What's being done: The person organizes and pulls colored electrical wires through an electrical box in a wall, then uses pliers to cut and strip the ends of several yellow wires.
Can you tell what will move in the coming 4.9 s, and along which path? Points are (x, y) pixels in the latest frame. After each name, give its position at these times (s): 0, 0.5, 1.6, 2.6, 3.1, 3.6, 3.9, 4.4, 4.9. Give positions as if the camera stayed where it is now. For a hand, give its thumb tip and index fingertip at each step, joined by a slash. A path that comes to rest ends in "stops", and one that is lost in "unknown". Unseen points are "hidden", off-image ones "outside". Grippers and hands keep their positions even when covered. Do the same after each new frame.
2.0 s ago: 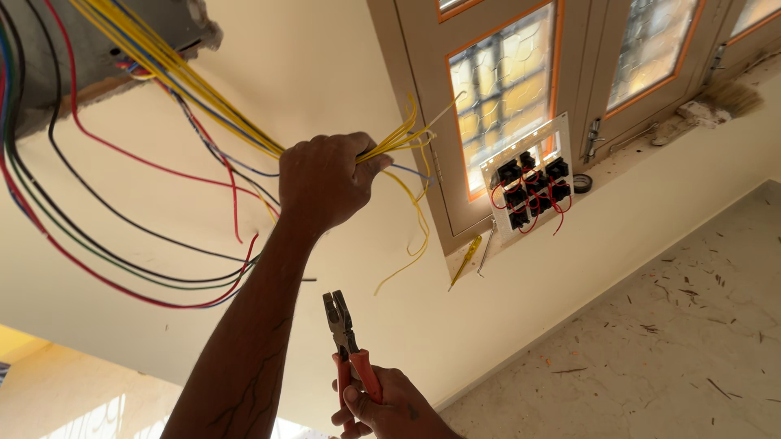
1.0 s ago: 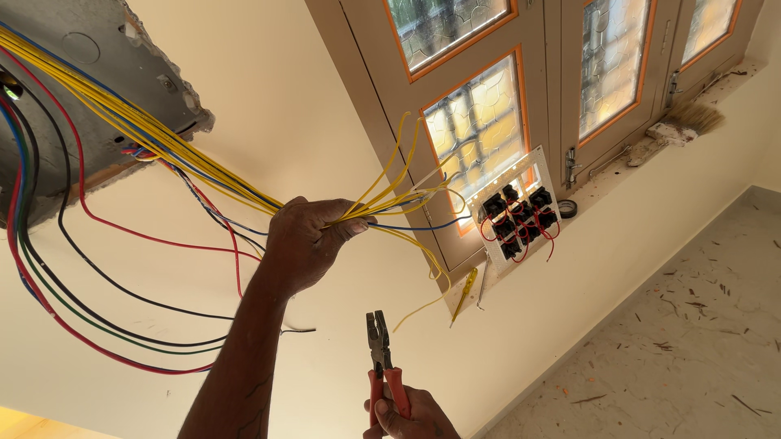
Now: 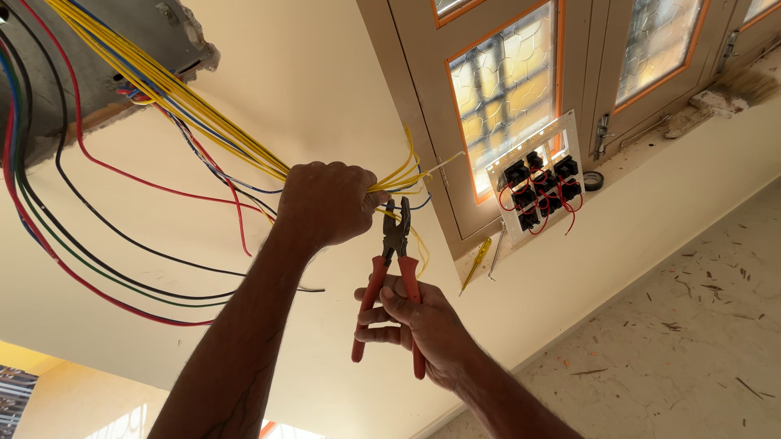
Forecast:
red-handled pliers: (394, 261) (401, 262) (389, 282) (399, 269) stops
bundle of yellow and blue wires: (244, 146) (251, 150) (239, 157) (245, 158) (246, 156) (246, 157) (241, 162) stops
left hand: (386, 197)/(358, 202) (391, 209)/(364, 217) (384, 215)/(367, 216) (391, 201)/(368, 208) (392, 202)/(367, 209) (397, 202)/(373, 208) (389, 207)/(370, 211) stops
right hand: (384, 288)/(367, 291) (392, 285)/(377, 287) (377, 297)/(356, 315) (387, 290)/(366, 300) (388, 288)/(364, 304) (389, 286)/(364, 318) (387, 288)/(359, 295) stops

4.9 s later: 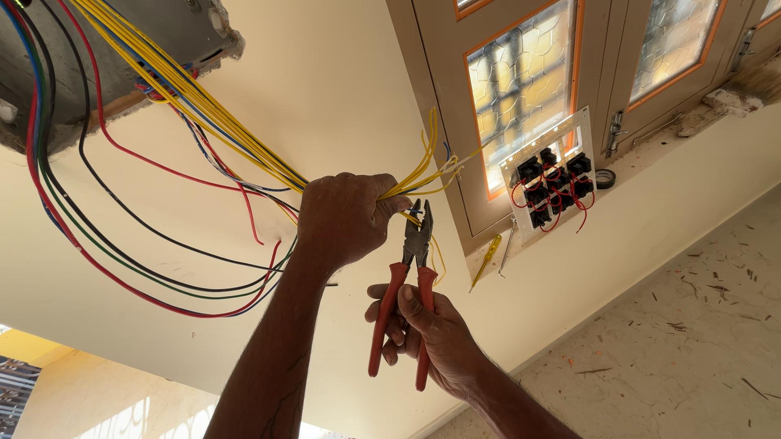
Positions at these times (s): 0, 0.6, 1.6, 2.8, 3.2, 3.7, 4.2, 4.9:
red-handled pliers: (412, 268) (416, 274) (412, 276) (413, 279) (417, 286) (418, 289) (414, 324) (401, 308)
left hand: (412, 200)/(388, 205) (409, 204)/(384, 211) (406, 203)/(381, 210) (410, 205)/(382, 213) (409, 206)/(383, 213) (401, 198)/(378, 208) (408, 200)/(380, 204) (405, 214)/(383, 217)
right hand: (411, 283)/(376, 293) (416, 274)/(388, 307) (413, 288)/(374, 300) (412, 288)/(384, 314) (402, 295)/(395, 328) (413, 294)/(382, 319) (410, 325)/(400, 329) (397, 347)/(379, 347)

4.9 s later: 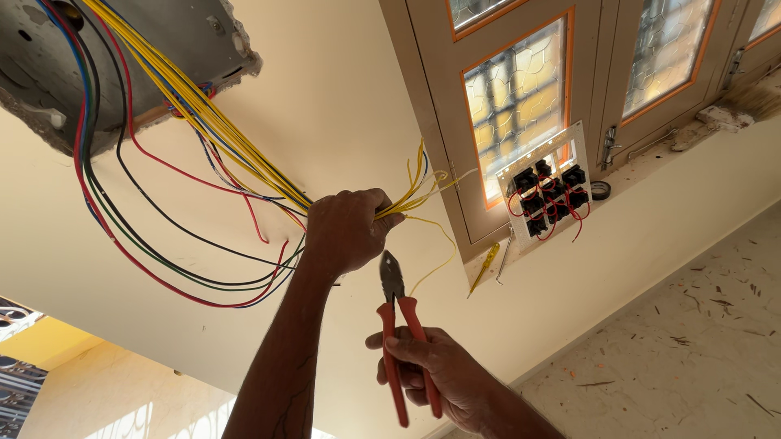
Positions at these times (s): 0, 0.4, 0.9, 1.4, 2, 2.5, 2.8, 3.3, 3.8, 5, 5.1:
red-handled pliers: (398, 306) (408, 280) (411, 276) (410, 275) (425, 281) (423, 278) (422, 273) (422, 292) (414, 284) (405, 281) (406, 281)
left hand: (403, 218)/(383, 220) (397, 223)/(385, 228) (396, 227)/(385, 229) (394, 230)/(381, 234) (401, 225)/(388, 228) (405, 213)/(389, 220) (404, 211)/(388, 228) (405, 204)/(384, 219) (405, 221)/(384, 234) stops
right hand: (393, 342)/(377, 343) (401, 313)/(388, 302) (402, 306)/(390, 301) (404, 301)/(391, 296) (418, 289)/(406, 321) (414, 305)/(402, 293) (416, 300)/(405, 277) (417, 308)/(403, 313) (409, 305)/(400, 292) (398, 289)/(377, 305) (396, 291)/(375, 296)

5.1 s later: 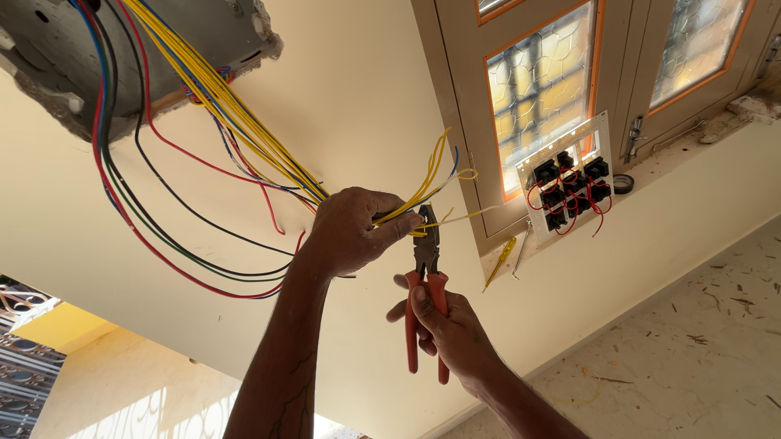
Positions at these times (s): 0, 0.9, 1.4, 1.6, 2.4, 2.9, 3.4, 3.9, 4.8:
left hand: (418, 218)/(405, 229) (419, 217)/(402, 226) (418, 208)/(409, 212) (417, 209)/(408, 215) (420, 213)/(407, 220) (419, 218)/(403, 225) (416, 222)/(399, 231) (418, 218)/(403, 225) (419, 215)/(402, 224)
right hand: (416, 285)/(393, 289) (408, 278)/(398, 308) (415, 289)/(401, 285) (414, 285)/(400, 289) (411, 281)/(408, 314) (416, 285)/(397, 287) (415, 285)/(394, 298) (419, 281)/(414, 315) (418, 291)/(410, 290)

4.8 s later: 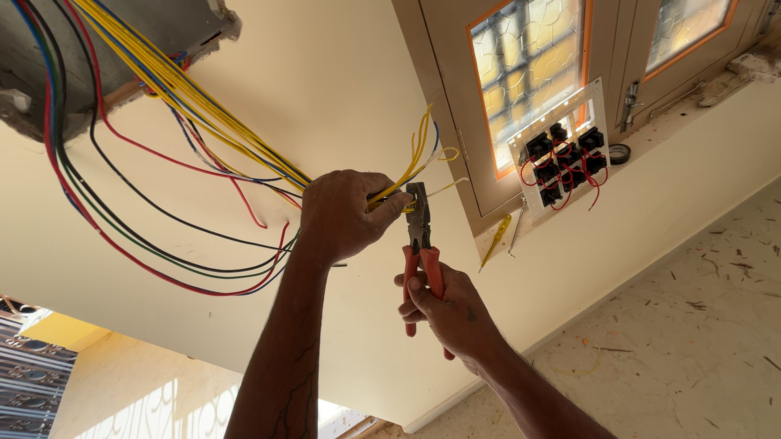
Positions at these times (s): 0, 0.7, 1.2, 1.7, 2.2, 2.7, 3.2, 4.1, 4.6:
red-handled pliers: (421, 250) (425, 255) (464, 242) (429, 253) (428, 261) (422, 256) (427, 260) (412, 261) (415, 255)
left hand: (405, 199)/(389, 209) (404, 205)/(389, 213) (403, 200)/(389, 190) (402, 201)/(380, 219) (401, 195)/(383, 208) (399, 208)/(385, 221) (400, 216)/(394, 218) (405, 214)/(390, 223) (400, 210)/(383, 223)
right hand: (410, 276)/(402, 276) (414, 269)/(410, 277) (437, 259)/(427, 264) (420, 279)/(411, 277) (420, 282)/(408, 295) (415, 278)/(406, 289) (417, 280)/(417, 267) (404, 264)/(398, 297) (401, 268)/(400, 297)

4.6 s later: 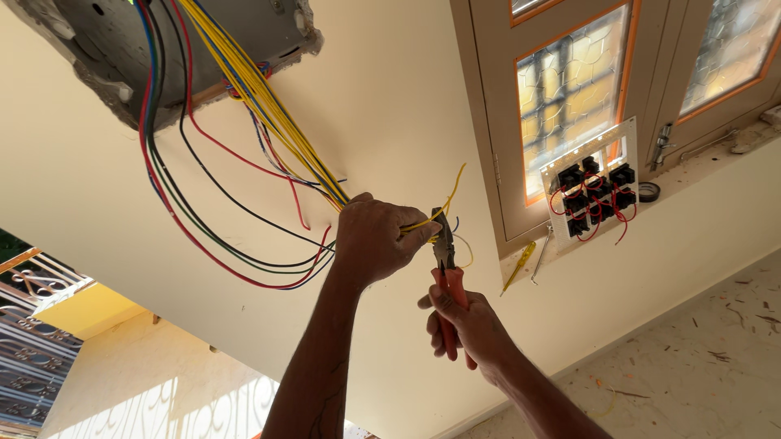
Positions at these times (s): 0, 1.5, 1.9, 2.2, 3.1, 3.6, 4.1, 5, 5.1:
red-handled pliers: (447, 272) (448, 279) (452, 280) (452, 284) (451, 280) (449, 280) (459, 284) (447, 293) (448, 292)
left hand: (440, 226)/(421, 237) (440, 231)/(429, 231) (442, 229)/(429, 231) (437, 230)/(426, 231) (433, 235)/(425, 235) (429, 238)/(413, 246) (432, 237)/(416, 244) (426, 245)/(419, 236) (425, 243)/(420, 237)
right hand: (433, 283)/(428, 312) (436, 295)/(434, 322) (437, 290)/(444, 322) (440, 293)/(423, 306) (440, 289)/(445, 297) (437, 290)/(445, 308) (438, 295)/(449, 317) (439, 328)/(434, 311) (440, 328)/(434, 311)

